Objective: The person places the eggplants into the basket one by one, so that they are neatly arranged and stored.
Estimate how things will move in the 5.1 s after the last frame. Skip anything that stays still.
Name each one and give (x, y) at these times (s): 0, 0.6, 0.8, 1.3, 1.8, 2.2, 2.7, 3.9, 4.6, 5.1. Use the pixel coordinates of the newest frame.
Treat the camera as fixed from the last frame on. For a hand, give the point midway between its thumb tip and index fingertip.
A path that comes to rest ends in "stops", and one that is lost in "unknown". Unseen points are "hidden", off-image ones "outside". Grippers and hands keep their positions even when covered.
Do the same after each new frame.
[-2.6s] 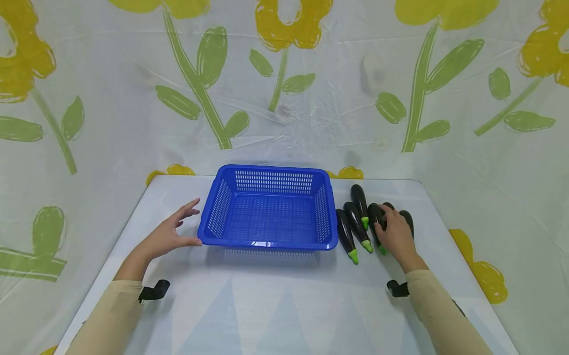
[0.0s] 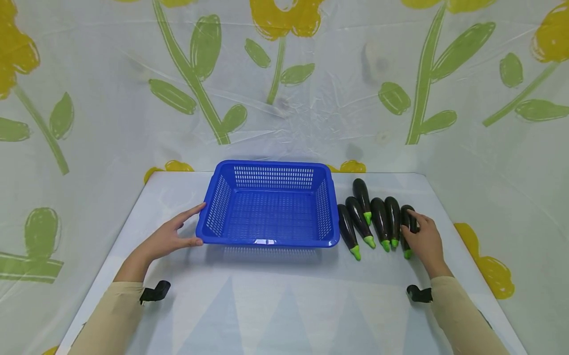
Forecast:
dark purple eggplant with green stem: (408, 228) (408, 228) (408, 228) (408, 228) (408, 227) (409, 227) (409, 225) (401, 217) (390, 213) (381, 210)
right hand: (407, 219) (408, 220) (408, 220) (408, 219) (409, 219) (410, 219) (411, 217) (403, 210) (392, 206) (383, 202)

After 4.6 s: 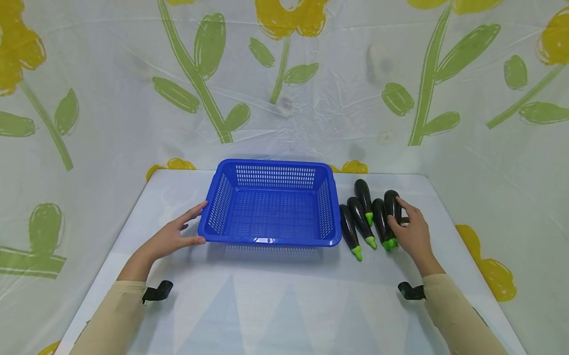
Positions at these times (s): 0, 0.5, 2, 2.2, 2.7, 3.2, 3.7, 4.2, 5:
dark purple eggplant with green stem: (392, 214) (382, 211) (361, 198) (359, 196) (352, 191) (343, 189) (335, 187) (326, 186) (309, 180)
right hand: (394, 207) (384, 203) (361, 192) (358, 189) (351, 184) (342, 182) (332, 181) (323, 180) (305, 172)

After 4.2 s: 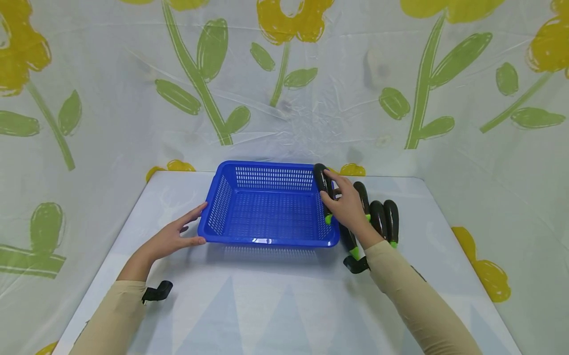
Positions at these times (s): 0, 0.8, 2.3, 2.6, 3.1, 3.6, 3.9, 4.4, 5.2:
dark purple eggplant with green stem: (325, 187) (308, 181) (278, 178) (271, 181) (259, 186) (252, 191) (248, 193) (244, 189) (239, 184)
right hand: (322, 181) (305, 174) (273, 169) (266, 172) (253, 177) (246, 181) (242, 182) (238, 179) (232, 172)

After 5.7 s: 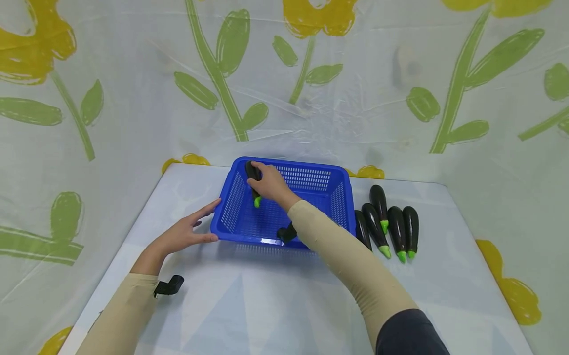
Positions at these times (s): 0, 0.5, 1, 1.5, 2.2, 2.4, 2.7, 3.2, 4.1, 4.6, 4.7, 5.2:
dark purple eggplant with green stem: (255, 182) (254, 186) (252, 191) (252, 195) (247, 204) stops
right hand: (248, 171) (246, 176) (247, 183) (247, 189) (249, 196) (249, 196) (249, 196) (250, 196) (255, 192) (264, 188) (267, 187) (279, 185)

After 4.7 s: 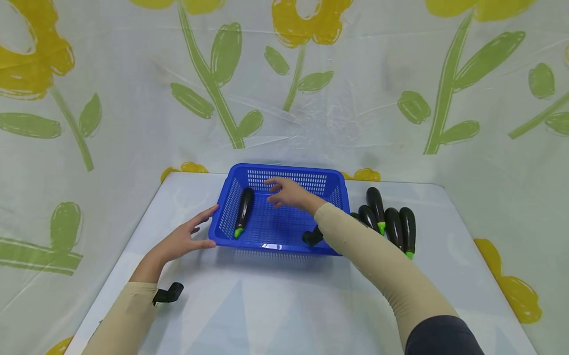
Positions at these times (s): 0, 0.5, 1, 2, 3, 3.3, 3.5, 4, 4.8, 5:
right hand: (264, 192) (275, 189) (283, 189) (303, 185) (328, 190) (333, 190) (338, 190) (348, 192) (381, 200) (389, 203)

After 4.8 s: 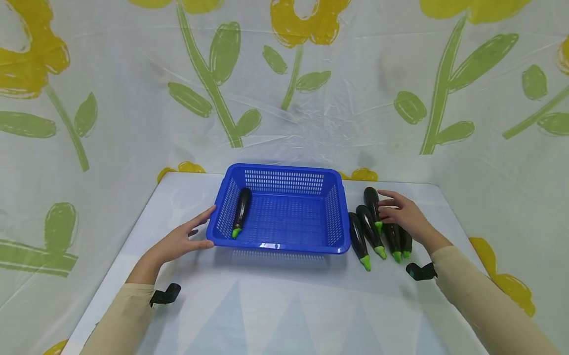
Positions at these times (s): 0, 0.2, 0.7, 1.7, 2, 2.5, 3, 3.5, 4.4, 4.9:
dark purple eggplant with green stem: (405, 238) (405, 238) (405, 238) (402, 226) (401, 227) (400, 227) (402, 225) (403, 224) (393, 218) (390, 215)
right hand: (378, 199) (386, 202) (402, 208) (403, 219) (403, 220) (402, 219) (405, 219) (406, 216) (397, 209) (392, 205)

